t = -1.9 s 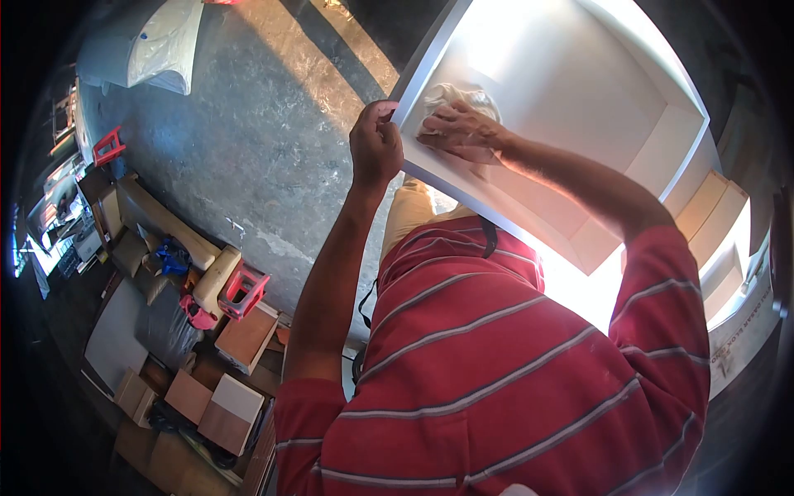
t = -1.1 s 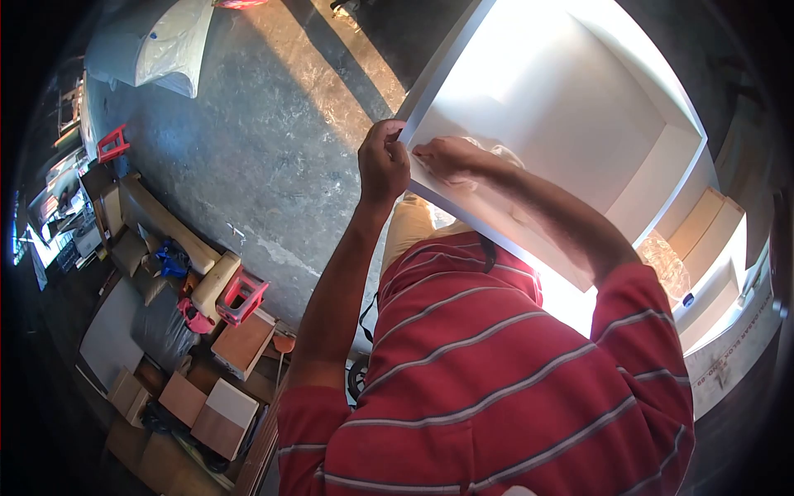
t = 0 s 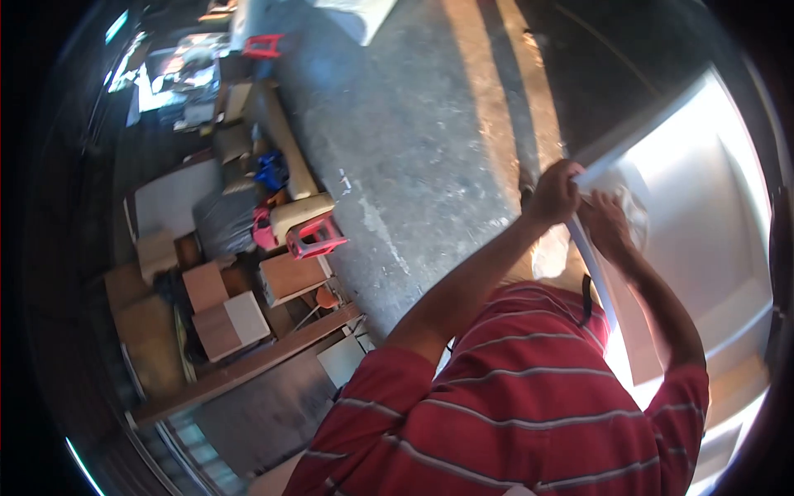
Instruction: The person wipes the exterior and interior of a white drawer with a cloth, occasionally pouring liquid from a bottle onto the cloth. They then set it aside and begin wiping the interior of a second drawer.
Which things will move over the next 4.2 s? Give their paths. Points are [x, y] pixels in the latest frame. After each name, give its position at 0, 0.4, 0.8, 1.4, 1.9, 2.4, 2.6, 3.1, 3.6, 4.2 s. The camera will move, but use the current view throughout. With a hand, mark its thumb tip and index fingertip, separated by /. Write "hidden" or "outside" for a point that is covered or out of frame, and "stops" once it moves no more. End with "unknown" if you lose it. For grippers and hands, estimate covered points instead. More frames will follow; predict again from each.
right hand: [589, 209]/[580, 193] [599, 200]/[586, 182] [595, 199]/[582, 187] [591, 203]/[575, 196] [592, 210]/[580, 199] [587, 208]/[586, 195] [580, 199]/[583, 198] [580, 197]/[587, 200] [584, 199]/[589, 202] [583, 207]/[589, 212]

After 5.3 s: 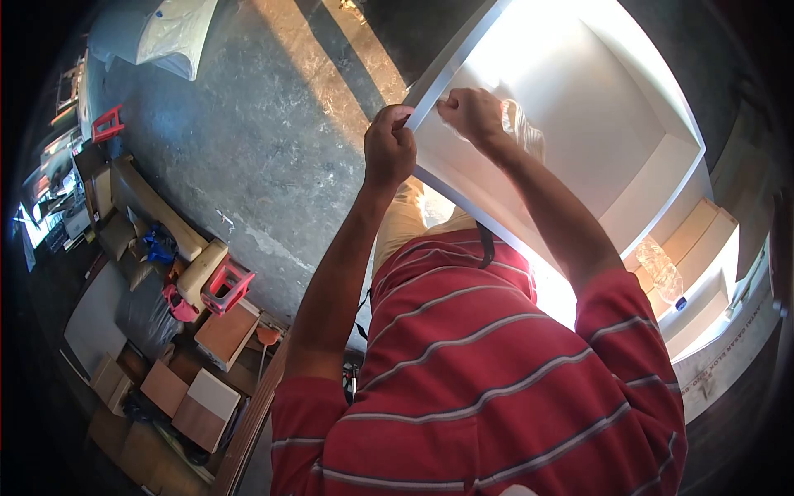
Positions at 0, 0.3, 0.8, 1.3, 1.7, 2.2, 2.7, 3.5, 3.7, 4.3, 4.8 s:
whitish wiping cloth: [520, 128] [510, 139] [530, 118] [552, 108] [494, 111] [549, 219] [541, 179] [515, 59] [511, 52] [596, 105] [527, 28]
right hand: [444, 99]/[450, 106] [429, 122]/[435, 126] [470, 89]/[471, 96] [488, 65]/[500, 79] [497, 106]/[486, 87] [552, 226]/[531, 222] [505, 195]/[484, 180] [534, 54]/[534, 37] [519, 15]/[520, 5] [623, 88]/[623, 94] [546, 3]/outside

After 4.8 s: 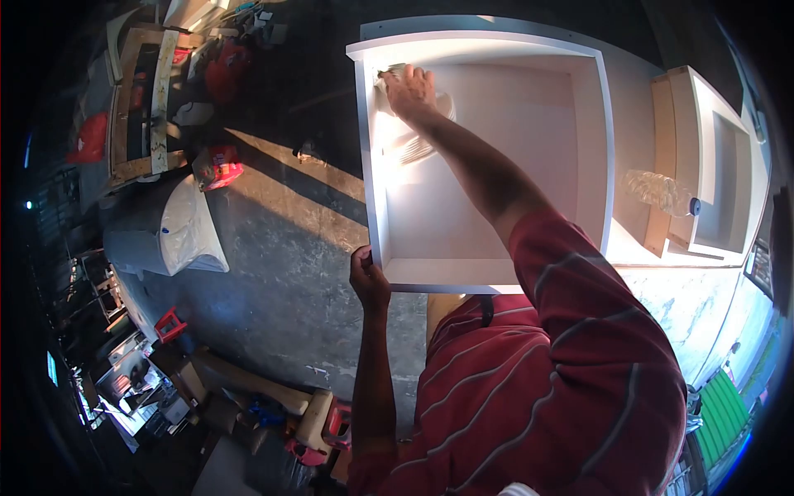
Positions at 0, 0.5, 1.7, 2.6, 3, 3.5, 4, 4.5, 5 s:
whitish wiping cloth: [404, 112] [419, 191] [403, 149] [394, 144] [359, 187] [350, 79] [393, 69] [510, 76] [520, 80]
right hand: [397, 81]/[393, 70] [401, 181]/[394, 172] [378, 174]/[360, 162] [402, 146]/[397, 128] [365, 203]/[350, 180] [352, 87]/[347, 62] [403, 61]/[388, 48] [515, 86]/[524, 61] [534, 86]/[538, 74]

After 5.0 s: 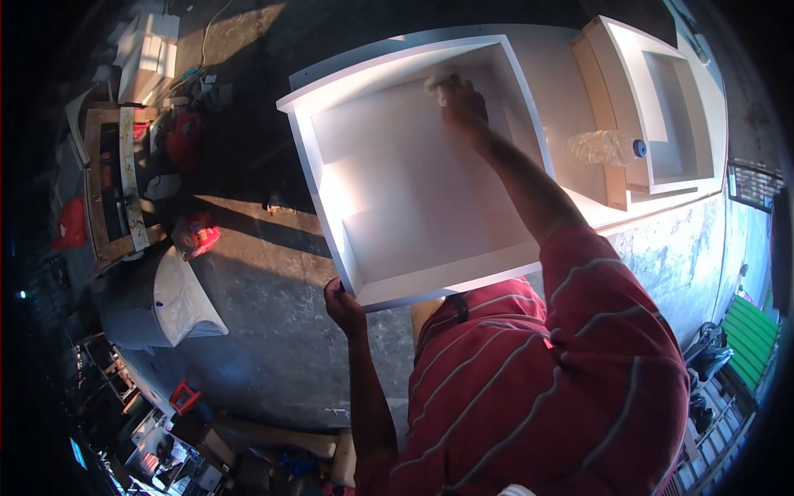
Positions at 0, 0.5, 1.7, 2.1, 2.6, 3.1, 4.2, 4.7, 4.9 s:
whitish wiping cloth: [440, 87] [386, 108] [337, 193] [354, 120] [388, 271] [363, 209] [365, 273] [473, 243] [467, 222]
right hand: [454, 89]/[456, 76] [404, 109]/[402, 95] [352, 208]/[342, 196] [355, 132]/[344, 115] [408, 270]/[403, 274] [382, 221]/[370, 226] [376, 269]/[374, 270] [488, 240]/[479, 245] [472, 222]/[460, 223]

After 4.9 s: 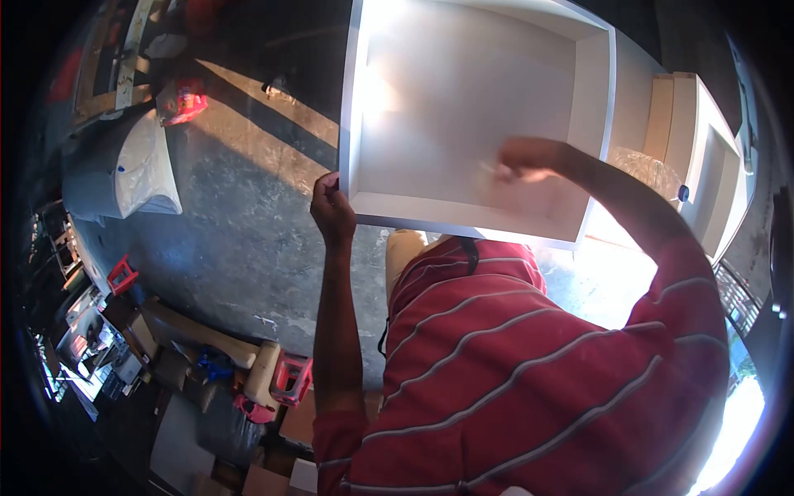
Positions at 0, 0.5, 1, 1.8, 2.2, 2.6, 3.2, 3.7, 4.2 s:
whitish wiping cloth: [496, 170] [419, 179] [381, 188] [387, 188] [414, 182] [385, 187] [434, 194] [424, 193] hidden
right hand: [503, 173]/[488, 169] [426, 191]/[411, 186] [386, 188]/[375, 182] [397, 187]/[380, 179] [409, 187]/[394, 185] [393, 187]/[371, 188] [396, 193]/[406, 198] [397, 190]/[390, 189] [375, 181]/[381, 179]

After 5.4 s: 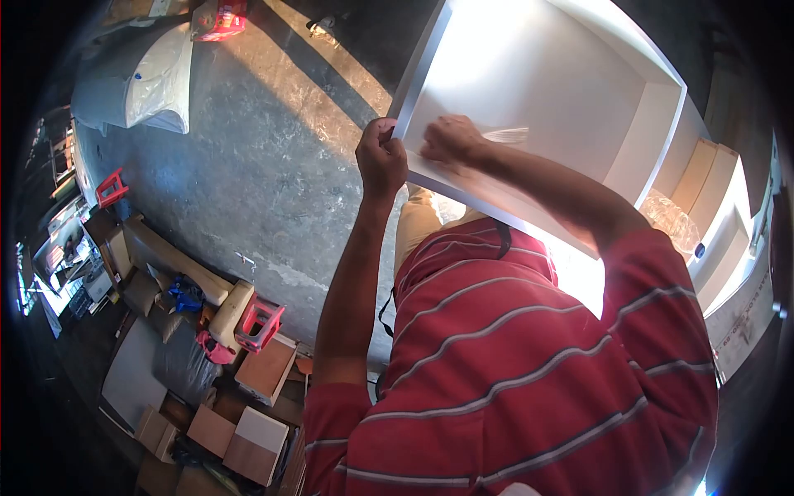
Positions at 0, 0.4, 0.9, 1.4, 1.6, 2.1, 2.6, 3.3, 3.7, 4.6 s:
white drawer: [540, 105] [541, 107] [543, 111] [544, 109] [544, 107] [545, 106] [543, 104] [542, 119] [541, 121] [543, 114]
whitish wiping cloth: [501, 135] [511, 133] [497, 129] [491, 119] [494, 122] [480, 116] [547, 84] [564, 166] [555, 163] [576, 165]
right hand: [431, 145]/[439, 144] [438, 149]/[446, 149] [427, 146]/[435, 146] [430, 145]/[439, 145] [427, 145]/[434, 144] [412, 131]/[423, 135] [536, 64]/[538, 55] [550, 203]/[545, 195] [513, 190]/[505, 187] [581, 201]/[583, 195]

